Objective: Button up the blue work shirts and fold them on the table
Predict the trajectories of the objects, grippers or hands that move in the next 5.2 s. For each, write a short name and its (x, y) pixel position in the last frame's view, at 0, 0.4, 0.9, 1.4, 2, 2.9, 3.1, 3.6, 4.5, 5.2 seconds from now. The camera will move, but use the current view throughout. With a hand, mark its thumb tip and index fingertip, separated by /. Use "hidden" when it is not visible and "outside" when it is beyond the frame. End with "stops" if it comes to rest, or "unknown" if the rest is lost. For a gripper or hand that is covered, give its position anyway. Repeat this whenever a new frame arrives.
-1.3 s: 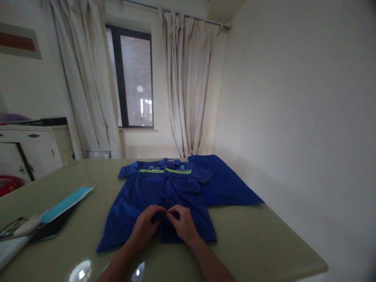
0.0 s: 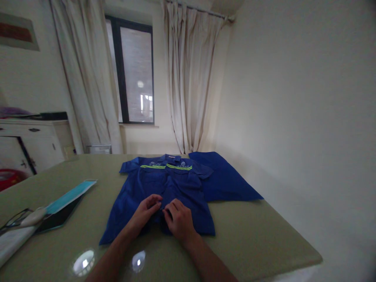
left hand: (162, 204)/(162, 200) (163, 205)/(163, 200) (163, 205)/(162, 202) (164, 218)/(166, 203) (161, 200)/(161, 208) (158, 209)/(161, 207) (157, 204)/(160, 204) (156, 204)/(157, 204) (163, 212)/(167, 202) (165, 201)/(166, 205)
right hand: (165, 210)/(165, 212) (165, 212)/(165, 212) (165, 215)/(165, 213) (166, 214)/(167, 214) (166, 215)/(166, 210) (161, 214)/(168, 214) (159, 207)/(172, 207) (163, 215)/(158, 204) (167, 211)/(166, 206) (170, 205)/(168, 202)

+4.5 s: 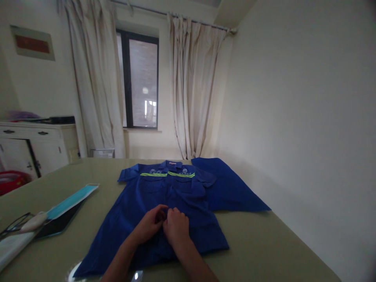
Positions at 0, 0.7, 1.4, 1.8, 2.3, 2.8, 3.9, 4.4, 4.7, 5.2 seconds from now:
left hand: (165, 221)/(169, 211) (167, 210)/(168, 214) (167, 214)/(171, 215) (164, 217)/(169, 219) (165, 216)/(170, 215) (165, 215)/(171, 210) (168, 215)/(168, 211) (166, 212)/(163, 207) (165, 213)/(169, 207) (161, 212)/(166, 213)
right hand: (169, 221)/(168, 215) (172, 214)/(170, 211) (175, 212)/(173, 208) (173, 214)/(170, 207) (171, 215)/(167, 212) (172, 213)/(168, 212) (172, 215)/(169, 217) (169, 211)/(165, 214) (168, 209)/(167, 211) (169, 205)/(170, 208)

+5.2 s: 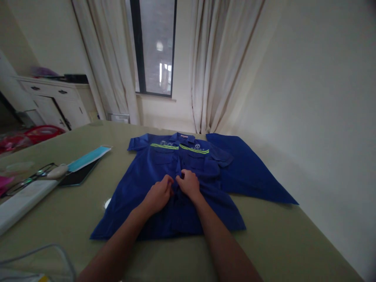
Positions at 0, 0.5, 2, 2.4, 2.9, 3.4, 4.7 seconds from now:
blue work shirt with reflective stripes: (177, 177) (179, 176) (178, 178) (177, 178) (177, 177) (177, 176) (176, 188)
left hand: (170, 182)/(175, 184) (176, 176)/(177, 176) (175, 174)/(178, 174) (175, 175)/(177, 174) (174, 175)/(175, 174) (174, 175)/(176, 174) (167, 182)/(177, 180)
right hand: (178, 176)/(179, 179) (186, 170)/(183, 170) (180, 174)/(177, 174) (180, 173)/(179, 171) (178, 176)/(176, 174) (178, 176)/(176, 174) (174, 166)/(178, 166)

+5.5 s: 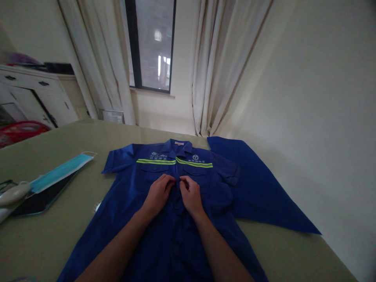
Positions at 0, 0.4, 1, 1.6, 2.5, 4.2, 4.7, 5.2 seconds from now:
blue work shirt with reflective stripes: (176, 205) (175, 205) (174, 205) (175, 204) (175, 205) (173, 205) (168, 210) (168, 237)
left hand: (173, 182)/(176, 183) (172, 185)/(174, 185) (172, 183)/(175, 184) (171, 182)/(174, 183) (172, 187)/(178, 179) (169, 178)/(173, 170) (171, 178)/(172, 174) (180, 208)/(181, 191)
right hand: (181, 181)/(177, 180) (177, 184)/(176, 184) (177, 184)/(175, 182) (178, 185)/(173, 182) (179, 185)/(175, 185) (178, 180)/(180, 172) unknown

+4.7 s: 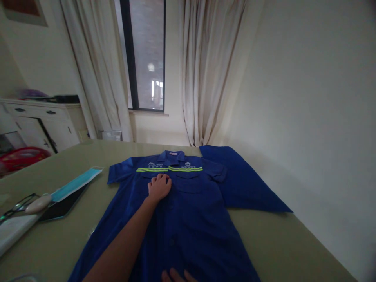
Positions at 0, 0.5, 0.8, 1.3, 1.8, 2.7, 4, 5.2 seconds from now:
blue work shirt with reflective stripes: (169, 211) (170, 233) (172, 240) (174, 228) (175, 221) (175, 221) (172, 225) (174, 231)
left hand: (170, 182)/(170, 179) (179, 206)/(179, 193) (181, 218)/(182, 207) (168, 186)/(168, 191) (175, 194)/(179, 196) (172, 196)/(182, 191) (173, 196)/(174, 198) (186, 211)/(188, 195)

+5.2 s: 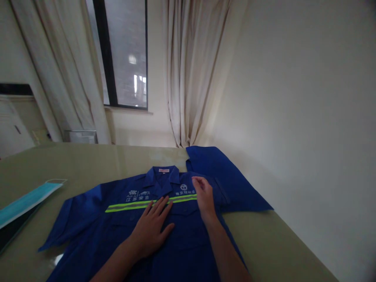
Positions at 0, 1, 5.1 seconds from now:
blue work shirt with reflective stripes: (157, 249) (159, 252) (225, 235)
left hand: (172, 222)/(174, 202) (144, 281)/(154, 253) (178, 178)/(171, 167)
right hand: (194, 179)/(193, 179) (201, 179)/(199, 172) unknown

